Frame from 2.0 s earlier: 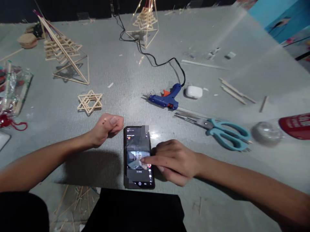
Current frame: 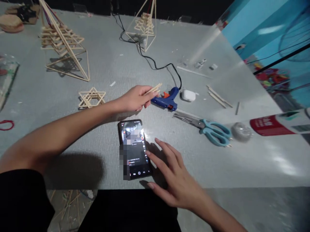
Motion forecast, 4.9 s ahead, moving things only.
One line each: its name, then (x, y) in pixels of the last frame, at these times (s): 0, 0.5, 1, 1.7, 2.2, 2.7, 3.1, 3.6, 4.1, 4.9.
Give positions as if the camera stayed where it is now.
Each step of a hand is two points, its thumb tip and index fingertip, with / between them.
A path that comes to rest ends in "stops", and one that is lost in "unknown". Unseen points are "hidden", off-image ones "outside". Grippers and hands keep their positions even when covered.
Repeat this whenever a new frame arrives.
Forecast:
bundle of short wooden sticks: (152, 91) (143, 105) (146, 102) (150, 84) (146, 89) (139, 105) (140, 100) (141, 95) (142, 90) hidden
left hand: (158, 94)/(157, 101) (143, 116)/(136, 118) (145, 109)/(137, 112) (164, 85)/(145, 98) (164, 90)/(142, 102) (160, 80)/(140, 100) (155, 92)/(144, 102) (153, 89)/(138, 99) (156, 94)/(155, 92) (158, 98)/(159, 101)
right hand: (149, 181)/(147, 155) (152, 182)/(149, 159) (154, 184)/(148, 164) (157, 176)/(148, 161) (150, 170)/(148, 151) (150, 171)/(144, 157) (151, 171)/(147, 155) (150, 170)/(146, 153) (150, 170)/(145, 152) (140, 170)/(139, 148)

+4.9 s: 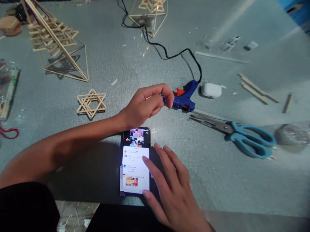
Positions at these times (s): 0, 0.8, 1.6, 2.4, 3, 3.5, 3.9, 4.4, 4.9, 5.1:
bundle of short wooden sticks: hidden (151, 101) (150, 104) hidden hidden hidden hidden hidden (150, 108) hidden
left hand: (168, 102)/(169, 107) (164, 107)/(160, 114) (161, 116)/(153, 121) (166, 94)/(161, 109) (166, 101)/(165, 109) (165, 109)/(163, 113) (169, 111)/(155, 114) (166, 102)/(154, 117) stops
right hand: (145, 186)/(144, 160) (146, 180)/(149, 154) (146, 179)/(150, 154) (149, 189)/(150, 160) (161, 191)/(151, 174) (163, 193)/(151, 176) (152, 180)/(149, 157) (154, 184)/(154, 166) (162, 210)/(144, 177) (140, 203)/(135, 167)

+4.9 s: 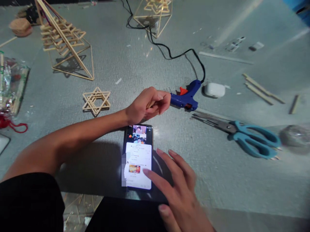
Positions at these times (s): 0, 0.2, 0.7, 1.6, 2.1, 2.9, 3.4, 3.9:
bundle of short wooden sticks: (153, 104) hidden hidden (149, 103) (148, 102) (149, 103) (149, 104) (144, 114)
left hand: (168, 97)/(159, 112) (169, 98)/(158, 113) (167, 98)/(158, 113) (171, 95)/(146, 114) (167, 91)/(153, 114) (179, 98)/(158, 120) (178, 88)/(158, 116) (182, 80)/(158, 116)
right hand: (162, 202)/(146, 172) (142, 197)/(137, 162) (155, 191)/(150, 160) (153, 182)/(157, 150) (156, 188)/(155, 154) (148, 215)/(142, 169) outside/(139, 179) (152, 186)/(150, 155)

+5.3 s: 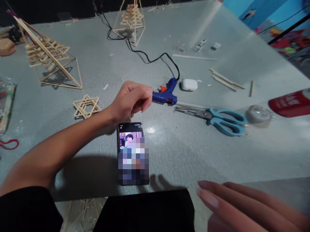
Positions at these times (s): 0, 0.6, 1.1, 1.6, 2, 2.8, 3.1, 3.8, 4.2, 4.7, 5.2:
bundle of short wooden sticks: hidden (131, 114) (130, 115) (131, 112) (131, 113) (133, 113) (135, 102) (132, 99) (132, 100) (132, 102) (132, 103)
left hand: (156, 92)/(142, 112) (156, 89)/(141, 110) (160, 89)/(143, 113) (148, 97)/(146, 106) (148, 94)/(146, 106) (148, 96)/(146, 109) (145, 94)/(148, 105) (150, 101)/(151, 103) (146, 99)/(153, 102) (148, 96)/(153, 102) (147, 95)/(153, 100)

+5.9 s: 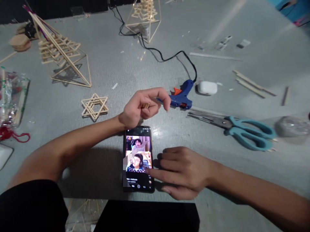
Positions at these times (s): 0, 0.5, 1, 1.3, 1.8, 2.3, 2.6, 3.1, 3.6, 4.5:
left hand: (163, 101)/(166, 111) (159, 99)/(165, 108) (161, 102)/(163, 113) (162, 102)/(160, 116) (162, 102)/(160, 115) (163, 101)/(157, 117) (162, 100)/(156, 118) (164, 102)/(152, 121) stops
right hand: (164, 187)/(148, 173) (163, 187)/(147, 171) (165, 177)/(149, 164) (165, 183)/(148, 169) (165, 184)/(149, 170) (165, 183)/(149, 170) (165, 181)/(149, 168) (165, 185)/(149, 171) (165, 185)/(149, 171) (163, 180)/(148, 165)

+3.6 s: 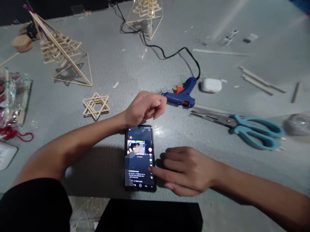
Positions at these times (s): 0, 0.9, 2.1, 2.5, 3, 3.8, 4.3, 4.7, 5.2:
left hand: (166, 102)/(152, 119) (168, 100)/(153, 118) (164, 102)/(155, 119) (167, 102)/(155, 120) (167, 107)/(154, 119) (159, 99)/(151, 115) (173, 103)/(165, 122) (166, 103)/(168, 119) (164, 107)/(162, 118)
right hand: (166, 184)/(150, 170) (164, 179)/(148, 164) (164, 170)/(150, 152) (166, 176)/(150, 160) (166, 180)/(149, 165) (168, 178)/(154, 165) stops

